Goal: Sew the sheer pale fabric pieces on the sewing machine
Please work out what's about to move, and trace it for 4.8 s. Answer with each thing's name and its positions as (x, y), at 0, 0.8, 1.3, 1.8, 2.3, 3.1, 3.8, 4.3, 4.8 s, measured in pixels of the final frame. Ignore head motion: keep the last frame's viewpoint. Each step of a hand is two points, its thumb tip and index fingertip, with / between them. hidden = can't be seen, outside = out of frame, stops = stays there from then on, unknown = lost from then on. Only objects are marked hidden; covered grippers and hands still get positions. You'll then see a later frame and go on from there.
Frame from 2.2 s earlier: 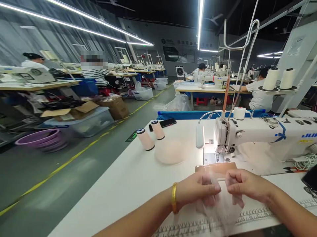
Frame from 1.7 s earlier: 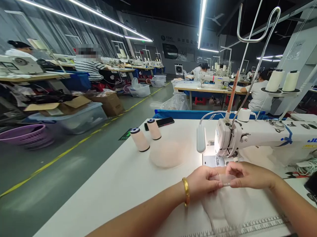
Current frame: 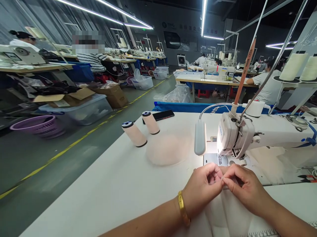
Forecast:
sheer pale fabric piece: (227, 207) (227, 209) (228, 208) (228, 202) (225, 199) (227, 193) (223, 176) (223, 164) (225, 167)
left hand: (227, 182)/(220, 182) (224, 183)/(216, 183) (225, 182)/(219, 186) (220, 175)/(219, 185) (219, 177)/(221, 180) (220, 181)/(222, 175) (217, 180)/(215, 178) (216, 171)/(219, 175) (225, 173)/(220, 180)
right hand: (224, 179)/(226, 186) (225, 180)/(228, 188) (226, 178)/(230, 184) (226, 169)/(227, 173) (230, 170)/(221, 171) (229, 166)/(221, 163) unknown

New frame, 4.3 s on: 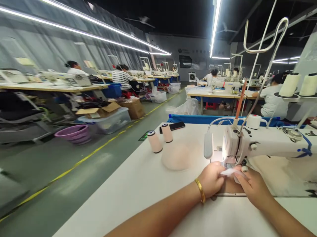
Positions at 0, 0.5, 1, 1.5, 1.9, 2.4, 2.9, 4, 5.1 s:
sheer pale fabric piece: (228, 172) (231, 175) (230, 195) (230, 192) (231, 183) (230, 175) (228, 180) (228, 176) (227, 178)
left hand: (222, 179)/(225, 183) (230, 181)/(226, 187) (227, 198)/(227, 204) (228, 193)/(228, 198) (224, 183)/(226, 188) (224, 174)/(225, 182) (222, 188)/(226, 195) (220, 178)/(224, 182) (223, 191)/(218, 190)
right hand: (238, 172)/(233, 177) (237, 174)/(235, 182) (231, 205)/(239, 205) (232, 200)/(240, 201) (230, 200)/(231, 190) (235, 177)/(229, 182) (242, 193)/(232, 196) (237, 182)/(227, 182) (238, 189)/(232, 194)

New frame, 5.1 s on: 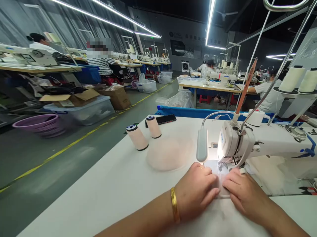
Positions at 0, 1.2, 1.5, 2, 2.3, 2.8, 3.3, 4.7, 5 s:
sheer pale fabric piece: (221, 178) (221, 180) (221, 179) (220, 173) (219, 169) (218, 168) (206, 203) (223, 195) (222, 193)
left hand: (217, 192)/(211, 192) (215, 198)/(218, 204) (216, 193)/(218, 199) (214, 181)/(215, 187) (214, 173)/(215, 179) (213, 174)/(214, 170) (203, 192)/(201, 183) (215, 182)/(226, 180) (215, 180)/(223, 182)
right hand: (233, 190)/(226, 195) (233, 192)/(223, 196) (233, 191)/(226, 199) (234, 185)/(220, 183) (234, 179)/(220, 176) (232, 178)/(220, 172) (219, 203)/(211, 194) (228, 186)/(229, 194) (226, 187)/(226, 186)

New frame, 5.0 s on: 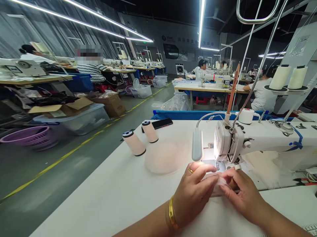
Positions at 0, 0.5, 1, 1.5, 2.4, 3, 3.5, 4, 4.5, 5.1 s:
sheer pale fabric piece: (219, 190) (219, 190) (219, 191) (219, 193) (228, 209) (224, 201) (224, 197) (224, 192) (222, 174) (221, 180)
left hand: (212, 178)/(220, 179) (211, 177)/(220, 179) (210, 179)/(218, 182) (213, 181)/(218, 187) (221, 192)/(218, 199) (220, 188)/(216, 193) (219, 187)/(219, 183) (218, 184)/(219, 180) (210, 182)/(221, 178) (217, 181)/(218, 188)
right hand: (223, 184)/(223, 183) (224, 184)/(223, 185) (226, 181)/(226, 187) (226, 186)/(226, 194) (229, 184)/(231, 190) (228, 178)/(224, 184) (227, 176)/(221, 177) (228, 174)/(220, 171) (229, 179)/(226, 185) (223, 191)/(229, 196)

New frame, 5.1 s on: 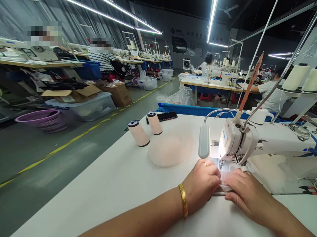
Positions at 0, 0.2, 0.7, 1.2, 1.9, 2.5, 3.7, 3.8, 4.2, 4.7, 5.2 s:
sheer pale fabric piece: (224, 179) (224, 176) (223, 177) (223, 174) (220, 169) (220, 173) (220, 172) (220, 171) (220, 166) (216, 168) (162, 236)
left hand: (219, 180)/(221, 187) (218, 183)/(219, 190) (217, 177)/(221, 182) (218, 174)/(220, 178) (222, 176)/(216, 167) (216, 187)/(215, 186) (217, 185)/(220, 189) (217, 184)/(220, 188) (217, 173)/(218, 178) (208, 170)/(211, 175) (173, 223)/(171, 209)
right hand: (226, 191)/(232, 196) (225, 198)/(233, 198) (227, 189)/(224, 189) (227, 185)/(223, 183) (228, 179)/(223, 176) (230, 184)/(226, 190) (231, 180)/(221, 180) (231, 180)/(221, 181) (230, 175)/(221, 167) (230, 183)/(218, 181) (181, 208)/(189, 208)

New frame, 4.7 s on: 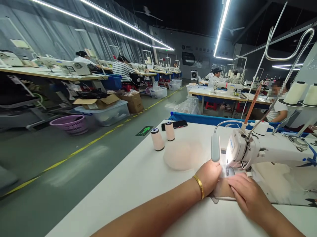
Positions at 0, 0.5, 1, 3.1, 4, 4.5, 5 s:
sheer pale fabric piece: (223, 172) (185, 220) (179, 157) (183, 156) stops
sheer pale fabric piece: hidden hidden hidden (246, 217) (237, 208) (228, 208) (227, 214)
left hand: (216, 175)/(218, 179) (193, 210)/(188, 201) (170, 139)/(166, 146) outside (238, 212)/(228, 203) (238, 206)/(233, 202) (227, 226)/(221, 190)
right hand: (236, 187)/(225, 184) (195, 203)/(201, 206) (190, 144)/(195, 146) (252, 234)/outside (241, 195)/(239, 190) (232, 209)/(231, 180) (232, 202)/(229, 198)

